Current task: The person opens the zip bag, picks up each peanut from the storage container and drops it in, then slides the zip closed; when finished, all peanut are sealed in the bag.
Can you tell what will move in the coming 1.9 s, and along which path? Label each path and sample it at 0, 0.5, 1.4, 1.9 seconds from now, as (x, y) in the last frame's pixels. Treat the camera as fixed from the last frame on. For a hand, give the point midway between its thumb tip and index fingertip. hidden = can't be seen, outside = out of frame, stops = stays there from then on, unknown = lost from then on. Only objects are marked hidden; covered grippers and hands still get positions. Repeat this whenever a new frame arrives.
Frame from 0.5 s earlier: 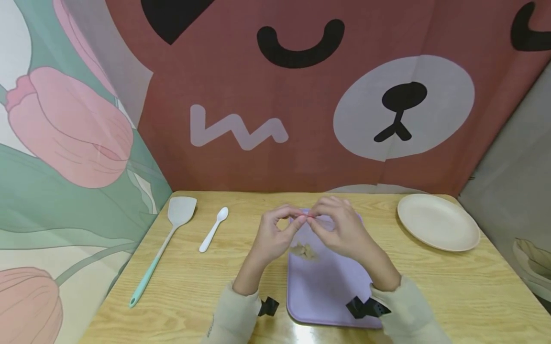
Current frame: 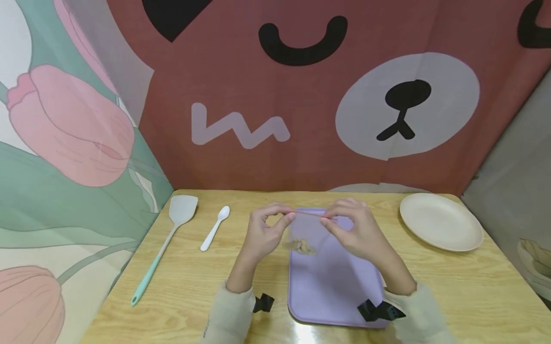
clear zip bag with peanuts: (305, 234) (305, 234) (267, 263) (268, 260)
left hand: (298, 215) (295, 218) (259, 238) (258, 236)
right hand: (323, 223) (331, 227) (285, 238) (287, 238)

